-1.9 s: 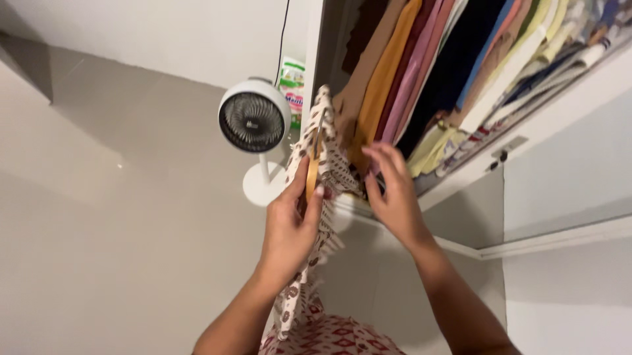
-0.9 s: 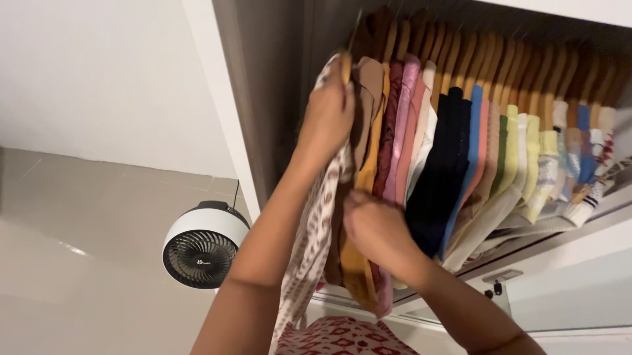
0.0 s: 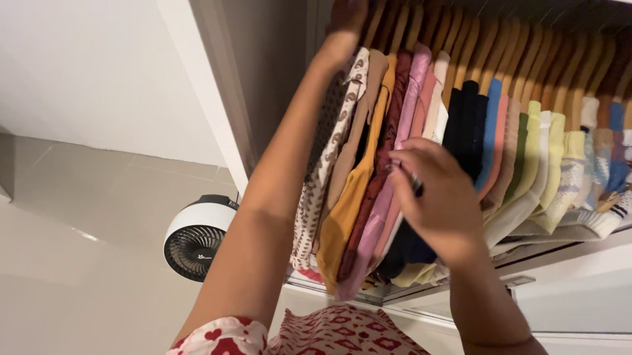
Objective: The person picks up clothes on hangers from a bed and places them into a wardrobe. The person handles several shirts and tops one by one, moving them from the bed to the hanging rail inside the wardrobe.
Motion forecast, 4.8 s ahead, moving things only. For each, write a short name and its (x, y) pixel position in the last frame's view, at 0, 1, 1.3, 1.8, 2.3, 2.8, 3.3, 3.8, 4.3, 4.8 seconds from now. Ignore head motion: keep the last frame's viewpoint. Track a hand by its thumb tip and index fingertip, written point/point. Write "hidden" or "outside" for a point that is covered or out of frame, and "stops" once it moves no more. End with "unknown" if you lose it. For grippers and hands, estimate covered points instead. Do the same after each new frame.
white shirt with brown paisley print on hanger: (331, 158) (292, 200) stops
left hand: outside (347, 331)/(317, 280) outside unknown
right hand: (394, 168)/(395, 152) (396, 321)/(413, 259) outside outside unknown

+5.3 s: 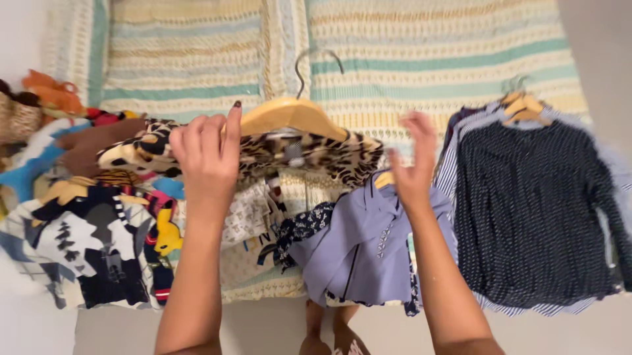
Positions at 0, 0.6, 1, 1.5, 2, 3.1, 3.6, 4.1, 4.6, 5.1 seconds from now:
leopard print top on hanger: (276, 153) (350, 238) outside outside outside hidden hidden hidden hidden hidden
left hand: (230, 136)/(232, 107) (250, 153)/(244, 122) outside outside outside unknown
right hand: (396, 154)/(410, 131) (620, 278)/outside (488, 345)/(509, 292) outside outside unknown

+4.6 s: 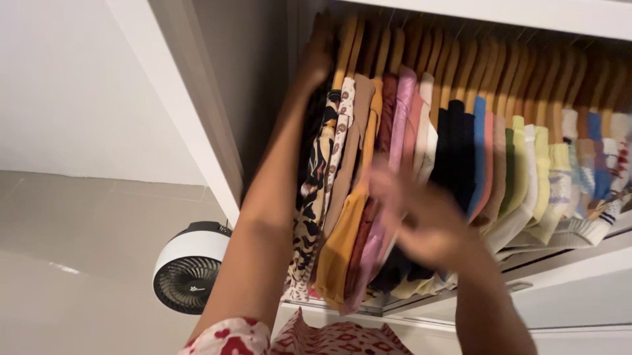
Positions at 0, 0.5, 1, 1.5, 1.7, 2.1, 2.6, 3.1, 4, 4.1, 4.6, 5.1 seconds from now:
leopard print top on hanger: (316, 177) (326, 189) (306, 267) hidden hidden hidden hidden hidden hidden hidden hidden hidden
left hand: (338, 33)/(329, 7) (358, 42)/(344, 14) outside/(276, 314) outside unknown
right hand: (378, 206)/(370, 192) (373, 105)/(382, 72) (334, 319)/(324, 259) outside outside unknown

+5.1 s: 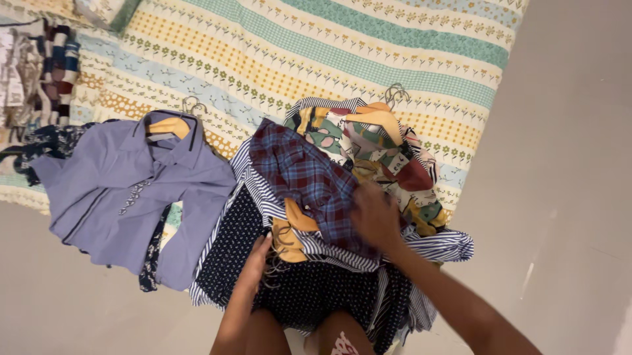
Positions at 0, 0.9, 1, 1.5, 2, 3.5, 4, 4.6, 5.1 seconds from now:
bunch of navy dotted, striped and plaid shirts on hangers: (311, 242) (311, 233) (311, 238) (262, 282) stops
green multicolour patterned shirt on hanger: (370, 153) (371, 145) (368, 147) (306, 225) (271, 261) (337, 200) (272, 140) (254, 214) outside
beige shirt with black and red stripes on hanger: (423, 158) (440, 173) (441, 183) (364, 264) (358, 255) outside outside outside hidden
thin-striped black and white shirt on hanger: (321, 105) (327, 100) (328, 102) (277, 195) (294, 295) hidden (229, 300) hidden hidden
left hand: (269, 233)/(267, 233) (298, 220)/(270, 207) (304, 218)/(275, 203) (334, 241)/(327, 225) (295, 269)/(294, 251) (339, 30)/(340, 33) outside (206, 271)/(217, 267) unknown
right hand: (356, 216)/(360, 197) (399, 153)/(413, 140) (395, 162)/(411, 147) (341, 274)/(361, 239) (421, 214)/(432, 193) outside outside outside outside

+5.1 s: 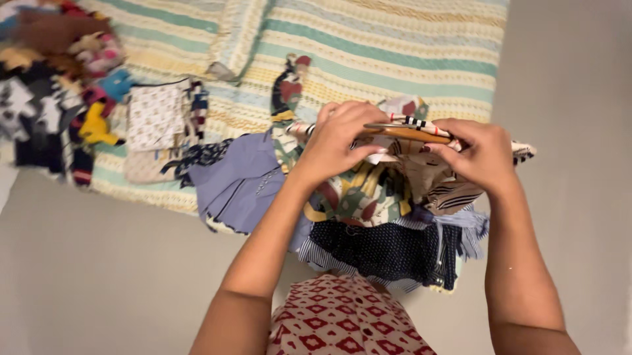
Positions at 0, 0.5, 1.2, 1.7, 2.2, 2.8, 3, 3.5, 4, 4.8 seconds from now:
beige shirt with black and red stripes on hanger: (425, 163) (264, 166) (116, 298) outside outside hidden outside hidden hidden hidden
left hand: (379, 149)/(380, 116) (241, 136)/(226, 119) (115, 284)/(25, 328) outside unknown
right hand: (430, 147)/(435, 122) (331, 98)/(325, 62) (222, 317)/(214, 278) outside outside outside outside unknown

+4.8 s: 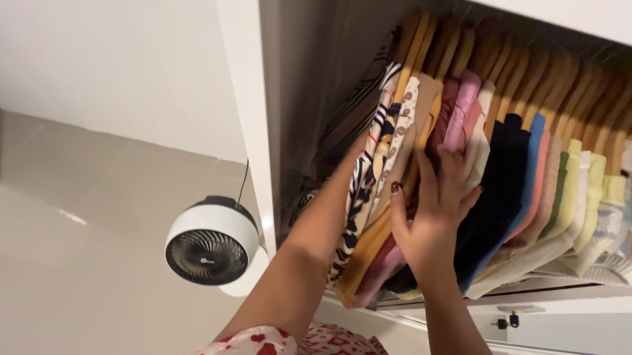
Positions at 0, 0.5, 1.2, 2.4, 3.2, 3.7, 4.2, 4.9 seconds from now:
beige shirt with black and red stripes on hanger: (365, 133) (377, 200) hidden hidden hidden hidden hidden hidden
left hand: (360, 100)/(383, 100) (372, 328)/(333, 274) unknown
right hand: (396, 192)/(419, 157) (394, 301)/(390, 240) outside outside unknown

